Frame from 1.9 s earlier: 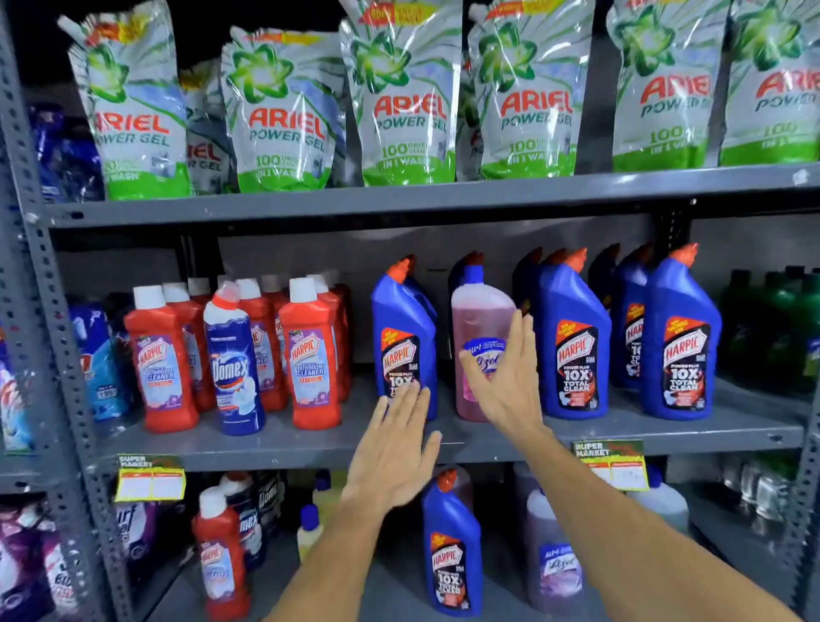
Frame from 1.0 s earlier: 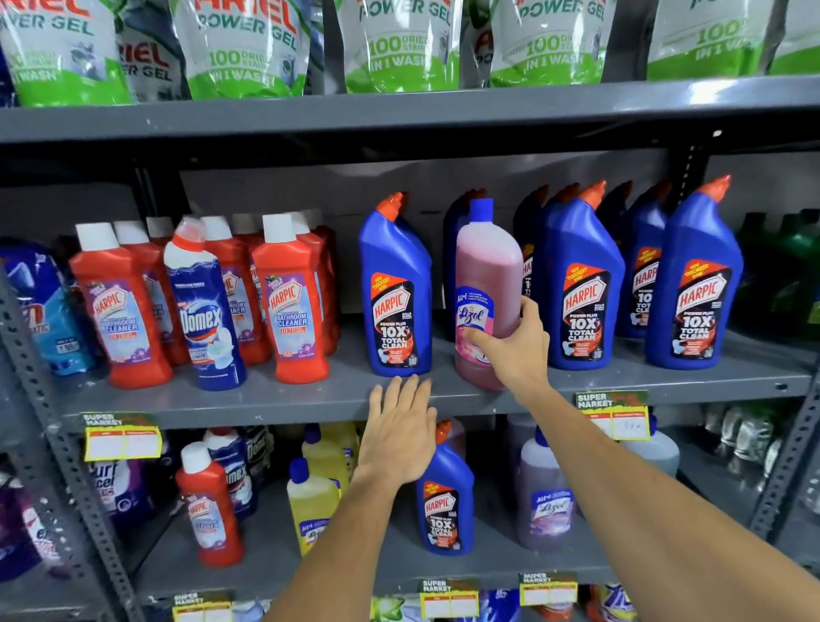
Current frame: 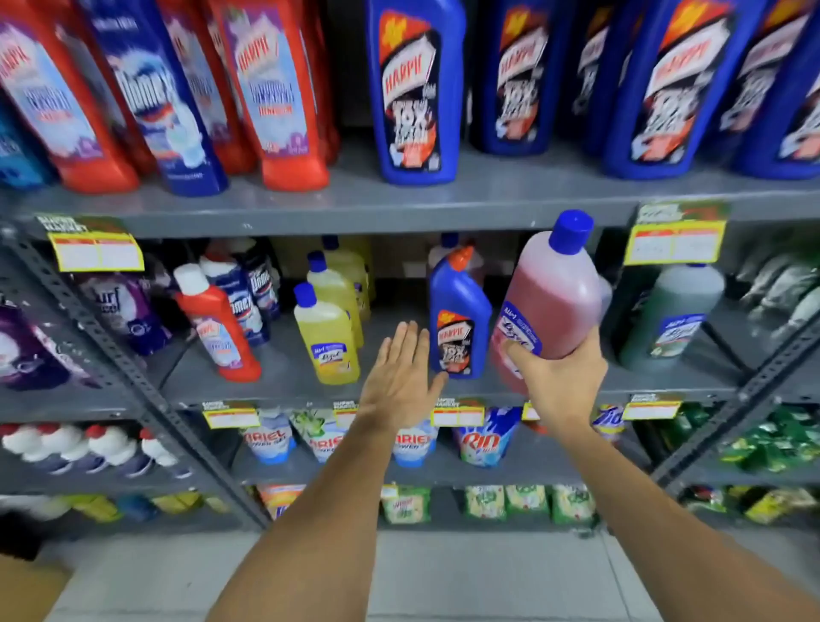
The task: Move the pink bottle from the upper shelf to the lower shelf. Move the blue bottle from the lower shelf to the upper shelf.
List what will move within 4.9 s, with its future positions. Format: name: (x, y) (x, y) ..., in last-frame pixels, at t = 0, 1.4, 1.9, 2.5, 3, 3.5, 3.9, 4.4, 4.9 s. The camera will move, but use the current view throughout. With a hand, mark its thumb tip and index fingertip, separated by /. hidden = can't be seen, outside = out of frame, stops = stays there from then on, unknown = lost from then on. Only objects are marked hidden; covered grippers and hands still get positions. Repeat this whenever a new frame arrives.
pink Lizol bottle: (547, 308) (497, 311) (508, 314) stops
blue Harpic bottle: (457, 315) (457, 315) (448, 316) (472, 328) (501, 157) (529, 52) (528, 68) (535, 65) (530, 72)
left hand: (444, 369)/(422, 327) (421, 396)/(409, 372) (412, 399)/(399, 372) (420, 376)/(399, 342) (391, 217)/(359, 170) (419, 206)/(390, 195) (418, 206)/(391, 191) stops
right hand: (506, 339)/(556, 314) (485, 358)/(511, 342) (450, 329)/(476, 285) (459, 348)/(485, 309) (484, 177)/(516, 101) (508, 53)/outside (501, 151)/(568, 66) (509, 169)/(565, 104) (518, 171)/(561, 117)

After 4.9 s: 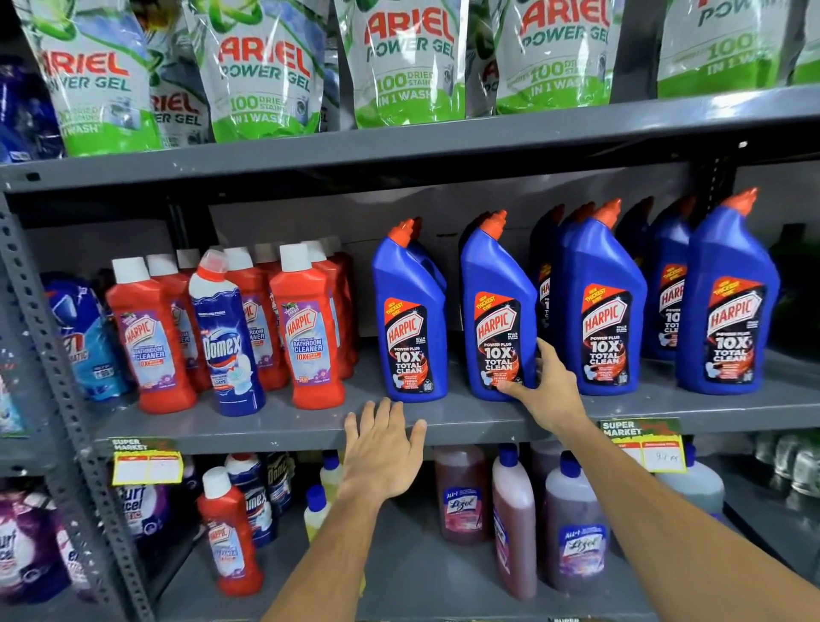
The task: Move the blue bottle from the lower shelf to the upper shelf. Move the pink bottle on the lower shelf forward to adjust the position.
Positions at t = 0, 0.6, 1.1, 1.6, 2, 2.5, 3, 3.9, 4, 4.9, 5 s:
pink Lizol bottle: (514, 523) (514, 523) (514, 523) (514, 523) (514, 523) (512, 506) (486, 522) (469, 514) stops
blue Harpic bottle: (498, 312) (496, 308) (496, 307) (500, 380) stops
left hand: (418, 418)/(397, 399) (418, 417)/(397, 397) (417, 419)/(395, 398) (419, 437)/(392, 393) (430, 563)/(406, 509) (421, 614)/(403, 574) (414, 612)/(402, 577) (415, 613)/(402, 575) (416, 612)/(403, 575) (417, 607)/(399, 567) (421, 598)/(399, 552)
right hand: (498, 386)/(527, 342) (497, 382)/(522, 341) (496, 383)/(521, 341) (493, 401)/(517, 400) (475, 512)/(512, 468) (489, 559)/(532, 523) (482, 587)/(500, 552) (470, 585)/(487, 547) (466, 588)/(485, 546) (482, 593)/(503, 552) (478, 591)/(491, 560)

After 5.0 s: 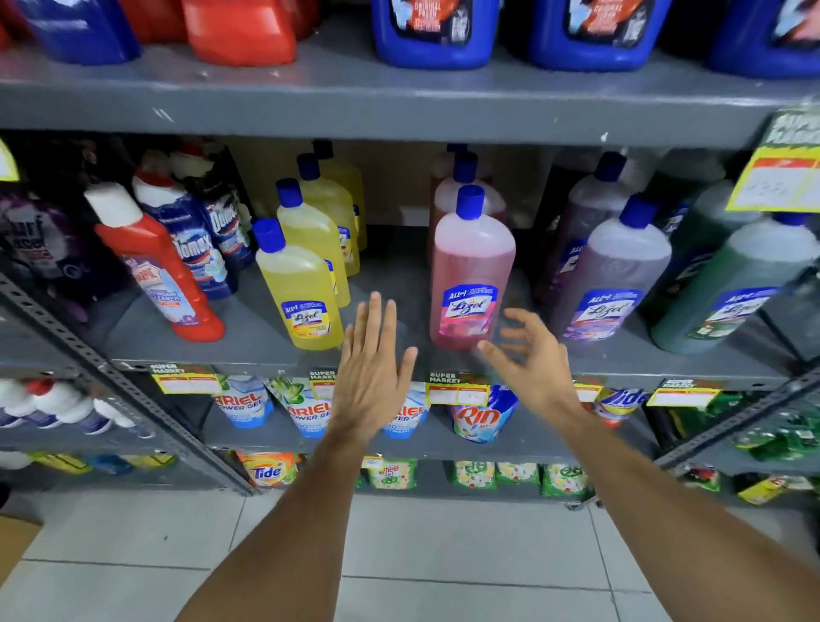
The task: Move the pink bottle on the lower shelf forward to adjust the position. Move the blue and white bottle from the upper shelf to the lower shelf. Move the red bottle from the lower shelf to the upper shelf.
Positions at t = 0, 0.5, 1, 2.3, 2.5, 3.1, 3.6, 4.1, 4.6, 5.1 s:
blue and white Domex bottle: (77, 26) (77, 26) (77, 26) (58, 24) (129, 181) (220, 264) (229, 239) (183, 236) stops
red Harpic bottle: (156, 267) (156, 267) (156, 267) (156, 267) (156, 267) (156, 267) (156, 267) (156, 267) (162, 269) (82, 264)
left hand: (409, 348)/(385, 303) (152, 119)/outside outside outside (79, 279)/(14, 231) (156, 347)/(139, 314) (161, 353)/(150, 325) (159, 359)/(148, 325) (161, 356)/(148, 323) (40, 316)/outside
right hand: (480, 345)/(498, 316) (322, 90)/(335, 52) outside outside (62, 243)/(97, 140) (203, 300)/(233, 258) (230, 274)/(257, 235) (198, 292)/(215, 257) (140, 285)/(180, 252) (49, 287)/(104, 238)

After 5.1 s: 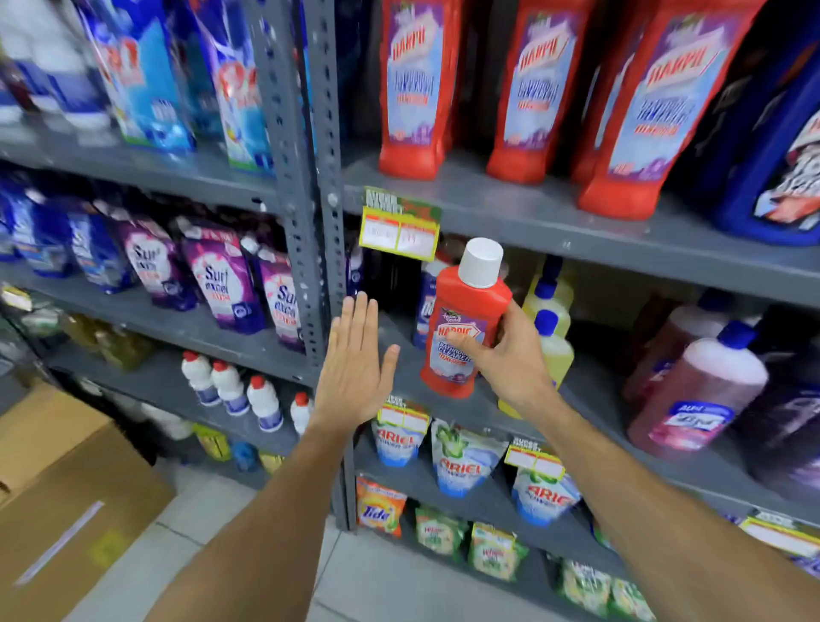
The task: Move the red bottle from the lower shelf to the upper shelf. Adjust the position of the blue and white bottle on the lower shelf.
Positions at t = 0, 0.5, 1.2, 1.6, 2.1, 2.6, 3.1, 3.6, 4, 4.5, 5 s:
blue and white Domex bottle: (480, 307) (480, 307) (480, 307) (480, 307) (480, 307) (480, 307) (480, 307) (480, 307) (486, 306) (464, 316) (437, 314)
red Harpic bottle: (463, 323) (541, 57) (543, 77) (547, 69) (541, 72) (540, 72) (534, 168) stops
left hand: (392, 346)/(369, 303) (434, 192)/(411, 150) (433, 201)/(420, 176) (432, 197)/(419, 173) (433, 200)/(420, 174) (432, 200)/(420, 171) (428, 197)/(414, 159) (413, 353)/(389, 314) (395, 388)/(380, 357) stops
right hand: (448, 336)/(472, 307) (532, 27)/outside (505, 156)/(565, 77) (508, 169)/(556, 127) (499, 184)/(548, 138) (499, 182)/(549, 137) (503, 174)/(577, 104) (459, 327)/(492, 282) (456, 325)/(507, 291) (445, 333)/(477, 316) (420, 350)/(445, 327)

